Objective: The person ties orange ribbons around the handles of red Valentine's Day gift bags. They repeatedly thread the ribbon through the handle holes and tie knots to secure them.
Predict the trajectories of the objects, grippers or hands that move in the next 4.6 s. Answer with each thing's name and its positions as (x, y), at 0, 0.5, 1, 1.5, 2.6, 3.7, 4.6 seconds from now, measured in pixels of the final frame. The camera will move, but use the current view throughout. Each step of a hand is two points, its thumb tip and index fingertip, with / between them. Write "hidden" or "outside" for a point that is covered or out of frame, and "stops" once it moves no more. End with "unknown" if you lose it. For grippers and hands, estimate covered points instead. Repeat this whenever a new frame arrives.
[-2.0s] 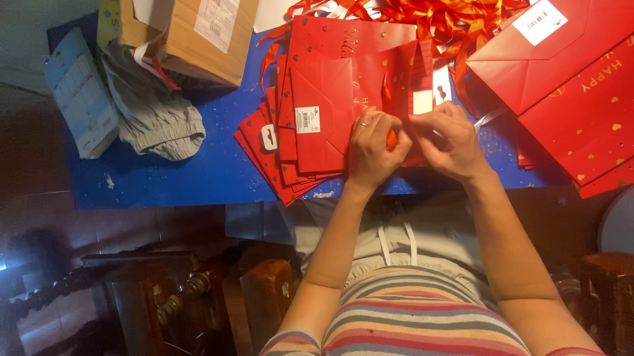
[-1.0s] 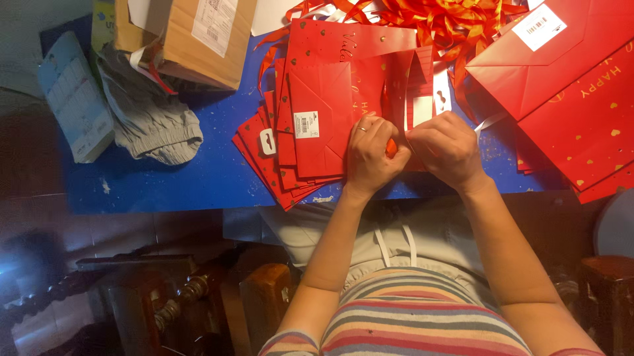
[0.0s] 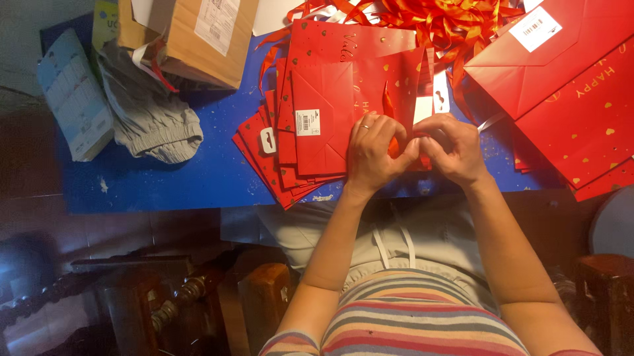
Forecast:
orange-red satin ribbon: (394, 144) (396, 139) (412, 129) (419, 129) stops
left hand: (417, 140)/(398, 137) (412, 137)/(402, 136) (411, 135)/(403, 128) (404, 135)/(401, 123) (403, 132)/(400, 119) (405, 131)/(401, 120) (408, 136)/(402, 124)
right hand: (424, 141)/(420, 128) (428, 125)/(427, 124) (424, 126)/(424, 119) (434, 124)/(445, 111) (411, 135)/(416, 124) (425, 119)/(432, 113) (413, 134)/(419, 126)

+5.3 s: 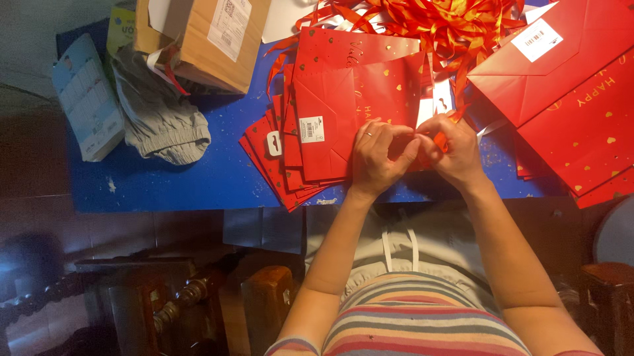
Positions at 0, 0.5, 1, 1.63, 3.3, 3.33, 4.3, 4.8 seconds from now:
red Valentine's gift bag: (360, 117) (360, 117) (360, 117) (358, 118) (361, 128) (361, 128) (557, 83) (557, 83)
red Valentine's gift bag: (356, 48) (356, 48) (356, 48) (356, 48) (356, 48) (356, 48) (352, 91) (351, 91)
right hand: (420, 136)/(423, 130) (425, 133)/(426, 119) (425, 142)/(426, 132) (422, 147)/(419, 126) (412, 151)/(438, 138) (413, 151)/(437, 138) unknown

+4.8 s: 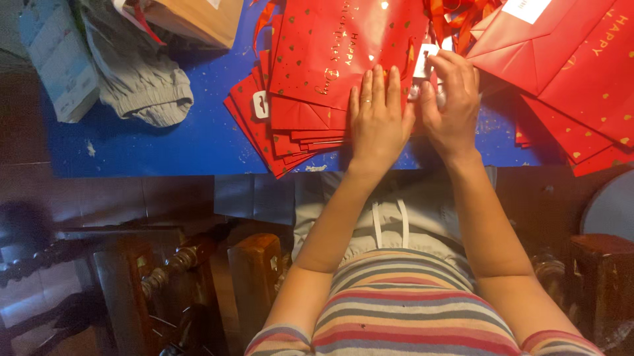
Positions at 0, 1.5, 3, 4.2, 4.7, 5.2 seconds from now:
red Valentine's gift bag: (345, 51) (364, 82) (374, 78) (377, 70) (375, 71) (375, 77)
orange-red satin ribbon: (409, 56) (425, 82) (401, 84) (409, 83) (405, 73) (461, 75)
left hand: (411, 103)/(391, 67) (427, 90)/(414, 91) (394, 90)/(389, 94) (424, 63)/(419, 57) (431, 67)/(423, 54) (433, 70)/(433, 56)
right hand: (427, 84)/(433, 60) (442, 102)/(435, 83) (447, 80)/(444, 72) (433, 71)/(439, 68) (433, 78)/(435, 66) (475, 77)/(465, 77)

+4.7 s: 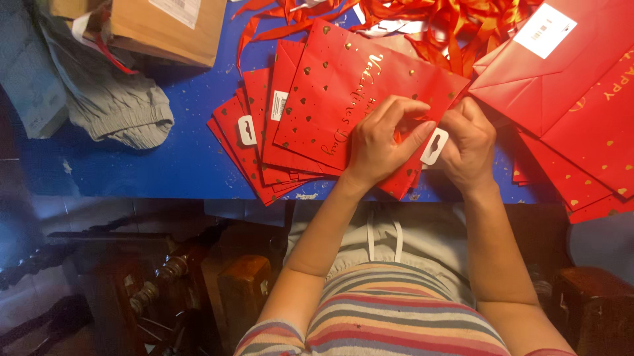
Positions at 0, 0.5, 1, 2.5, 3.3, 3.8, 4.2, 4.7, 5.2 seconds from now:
red Valentine's gift bag: (369, 105) (372, 113) (336, 144) (337, 139) (332, 138) (331, 142) stops
orange-red satin ribbon: (401, 136) (460, 128) (401, 130) (393, 150) (384, 149) (384, 157) (380, 155) (384, 158) (385, 160)
left hand: (430, 124)/(421, 109) (432, 126)/(433, 113) (433, 160)/(399, 112) (388, 121)/(392, 110) (378, 119)/(375, 110) (388, 122)/(389, 112) (374, 120)/(374, 110) (379, 122)/(382, 114) (382, 131)/(390, 115)
right hand: (432, 127)/(434, 113) (478, 126)/(466, 126) (433, 124)/(424, 129) (400, 125)/(408, 112) (395, 128)/(403, 114) stops

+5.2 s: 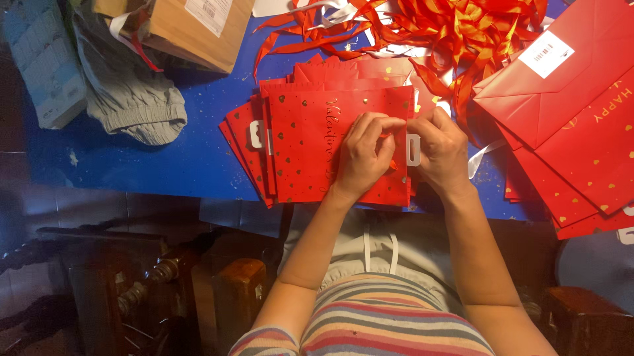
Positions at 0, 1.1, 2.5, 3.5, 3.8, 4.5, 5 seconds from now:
orange-red satin ribbon: (391, 162) (391, 162) (381, 142) (376, 137) (377, 137) (366, 149) (307, 131)
left hand: (389, 136)/(398, 121) (391, 140)/(394, 135) (382, 137)/(378, 133) (393, 129)/(384, 126) (399, 133)/(388, 125) (383, 129)/(377, 130) (373, 165)/(370, 148)

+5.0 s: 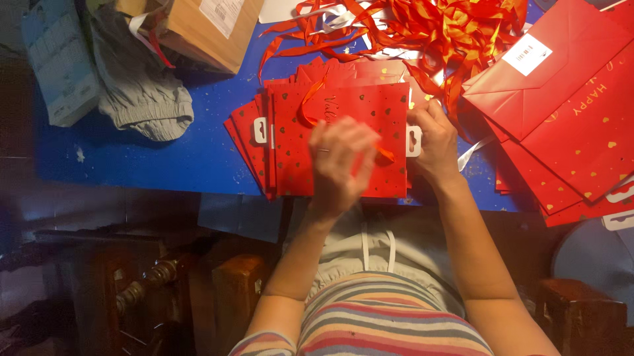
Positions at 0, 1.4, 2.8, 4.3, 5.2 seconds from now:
red Valentine's gift bag: (341, 140) (346, 139) (347, 140) (342, 139) (342, 123)
orange-red satin ribbon: (311, 114) (348, 117) (351, 116) (341, 113) (337, 115)
left hand: (371, 147)/(368, 129) (394, 164)/(386, 160) (396, 168)/(386, 161) (393, 162)/(391, 153) (390, 147)/(390, 141)
right hand: (400, 131)/(404, 118) (407, 163)/(407, 153) (409, 161)/(408, 152) (410, 163)/(412, 148) (407, 153)/(410, 135)

